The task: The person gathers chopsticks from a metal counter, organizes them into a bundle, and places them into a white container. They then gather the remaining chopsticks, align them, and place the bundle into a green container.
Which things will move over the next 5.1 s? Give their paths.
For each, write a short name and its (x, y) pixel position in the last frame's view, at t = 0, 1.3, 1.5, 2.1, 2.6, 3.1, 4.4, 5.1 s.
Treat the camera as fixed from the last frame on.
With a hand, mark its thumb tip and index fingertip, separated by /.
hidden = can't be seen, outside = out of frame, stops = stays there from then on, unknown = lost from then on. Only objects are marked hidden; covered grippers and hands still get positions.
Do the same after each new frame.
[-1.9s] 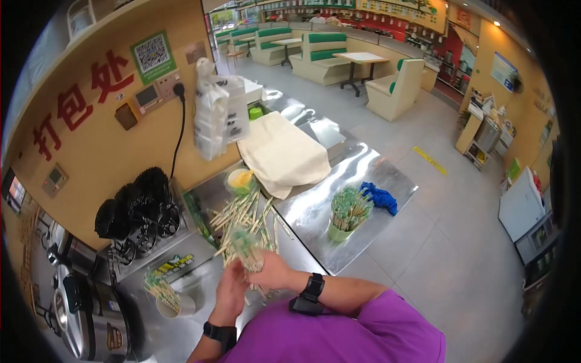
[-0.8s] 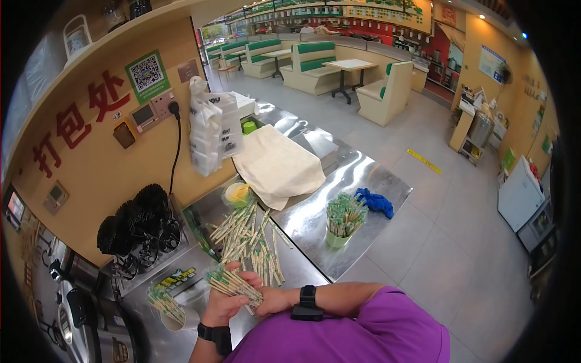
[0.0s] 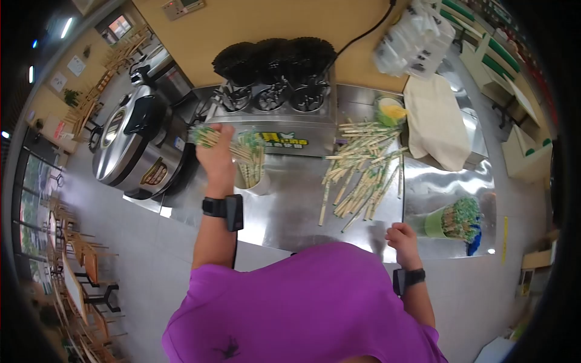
loose pile of wrapped chopsticks: (363, 166) (363, 166) (363, 166) (375, 168) (372, 174) (379, 184) (363, 188) (369, 188)
bundle of wrapped chopsticks: (221, 142) (248, 162) (251, 159) hidden hidden hidden hidden hidden
left hand: (228, 128)/(221, 126) (240, 157)/(233, 146) (249, 163)/(231, 147) (384, 153)/(378, 126) (388, 154)/(372, 129) (386, 190)/(390, 166) (344, 229)/(348, 212) (304, 205)/(299, 191)

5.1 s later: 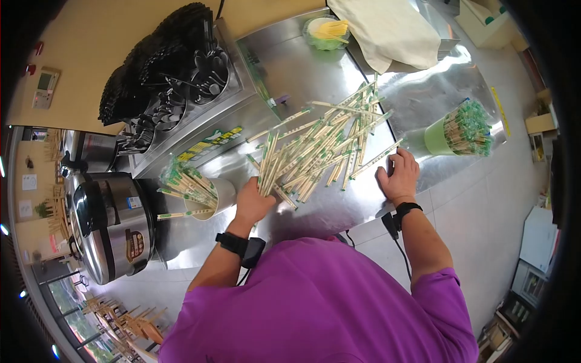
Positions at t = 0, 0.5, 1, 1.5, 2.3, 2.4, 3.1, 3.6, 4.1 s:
bundle of wrapped chopsticks: (269, 170) (278, 169) (260, 181) (257, 202) (265, 212) (272, 206) (314, 201) (325, 217) (302, 188)
left hand: (277, 196)/(263, 182) (288, 189)/(268, 187) (272, 208)/(264, 208) (270, 228)/(261, 231) (266, 251)/(273, 235) (273, 245)/(281, 227) (304, 218)/(301, 197) (292, 245)/(302, 232) (242, 243)/(276, 239)
right hand: (384, 169)/(393, 158) (384, 170)/(393, 159) (385, 171)/(395, 161) (384, 172)/(394, 161) (267, 201)/(256, 181) (249, 209)/(242, 196) (294, 188)/(299, 184) (310, 171)/(312, 177) (290, 148)/(301, 131)

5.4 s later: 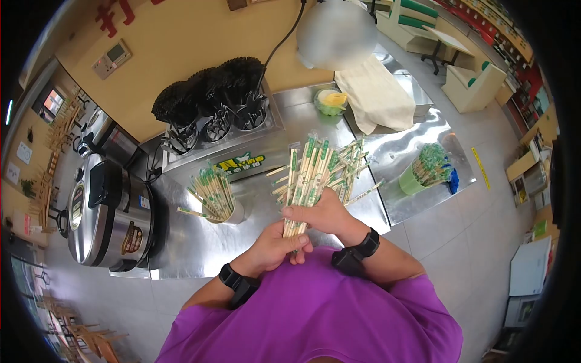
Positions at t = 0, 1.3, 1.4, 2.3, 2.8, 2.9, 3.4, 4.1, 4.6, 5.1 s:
bundle of wrapped chopsticks: (304, 189) (312, 204) (309, 212) (298, 213) (199, 195) (205, 192) (206, 191) hidden hidden hidden
bundle of wrapped chopsticks: hidden hidden hidden hidden hidden hidden hidden hidden (297, 190) (292, 221)
left hand: (305, 237)/(309, 228) (318, 258)/(316, 254) (318, 257)/(317, 254) (314, 234)/(309, 211) (212, 197)/(205, 194) (218, 199)/(209, 195) (203, 199)/(164, 192) (278, 208)/(272, 200) (288, 219)/(289, 204) (289, 228)/(294, 222)
right hand: (288, 211)/(289, 200) (321, 204)/(300, 158) (323, 199)/(297, 187) (300, 162)/(301, 184) (299, 193)/(301, 193) (295, 203)/(297, 203) (318, 209)/(320, 209) (353, 197)/(362, 206) (336, 202)/(351, 197) (323, 215)/(317, 217)

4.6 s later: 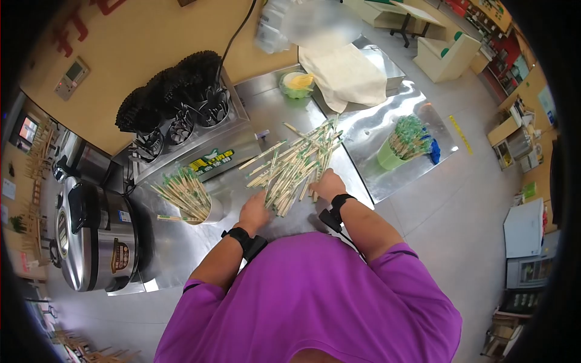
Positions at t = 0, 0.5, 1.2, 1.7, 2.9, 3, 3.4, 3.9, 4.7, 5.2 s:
bundle of wrapped chopsticks: (271, 179) (270, 213) (280, 198) (280, 189) (269, 188) (269, 187) (270, 191) (251, 202) (252, 211) (270, 190)
left hand: (267, 210)/(266, 195) (267, 220)/(272, 213) (278, 211)/(274, 200) (273, 202)/(270, 195) (270, 210)/(265, 197) (270, 211)/(265, 197) (271, 213)/(267, 201) (266, 204)/(263, 199) (264, 219)/(261, 209) (281, 206)/(278, 192)
right hand: (313, 186)/(328, 178) (300, 202)/(294, 205) (285, 206)/(279, 202) (282, 206)/(276, 201) (277, 208)/(272, 205) (277, 209)/(271, 205) (274, 216)/(269, 207) (276, 231)/(273, 210) (325, 189)/(331, 179) (311, 199)/(304, 194)

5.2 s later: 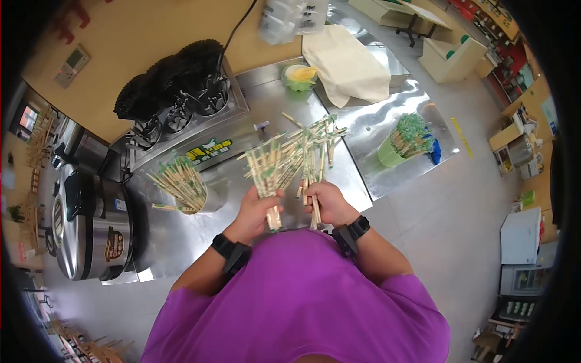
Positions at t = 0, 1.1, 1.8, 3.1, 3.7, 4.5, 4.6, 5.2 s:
white paper cup: (202, 201) (202, 201) (202, 201) (202, 201) (204, 202) (239, 215) stops
bundle of wrapped chopsticks: (267, 181) (270, 180) (287, 187) (178, 180) (189, 181) hidden hidden hidden
left hand: (277, 199)/(275, 184) (286, 201)/(276, 181) (293, 222)/(292, 196) (195, 188)/(180, 184) (210, 208)/(190, 186) (249, 217)/(223, 188) (248, 218)/(223, 189) (249, 217)/(235, 190)
right hand: (308, 193)/(302, 187) (276, 180)/(271, 173) (307, 128)/(289, 133) (275, 188)/(277, 186) (271, 201)/(270, 180) (220, 215)/(214, 179) (225, 221)/(217, 187) (220, 217)/(209, 196)

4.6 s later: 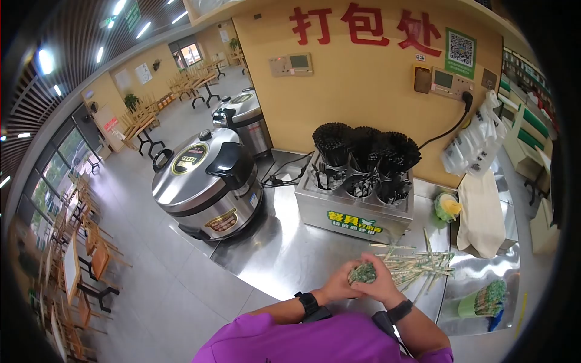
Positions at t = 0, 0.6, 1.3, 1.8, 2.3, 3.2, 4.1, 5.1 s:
white paper cup: (359, 289) (352, 285) (346, 281) (341, 278) stops
bundle of wrapped chopsticks: hidden hidden hidden hidden hidden (426, 282) (419, 297) (419, 299)
left hand: (364, 294)/(362, 263) (360, 293)/(367, 269) (359, 277)/(353, 251) (346, 273)/(326, 235) (386, 313)/(381, 304) (415, 298)/(416, 284) (423, 312)/(424, 302) (424, 292)/(425, 300)
right hand: (353, 287)/(364, 259) (351, 281)/(355, 262) (404, 262)/(414, 250) (434, 275)/(450, 266) (422, 283)/(433, 274) (424, 293)/(417, 294) (425, 292)/(422, 299) (424, 286)/(419, 293)

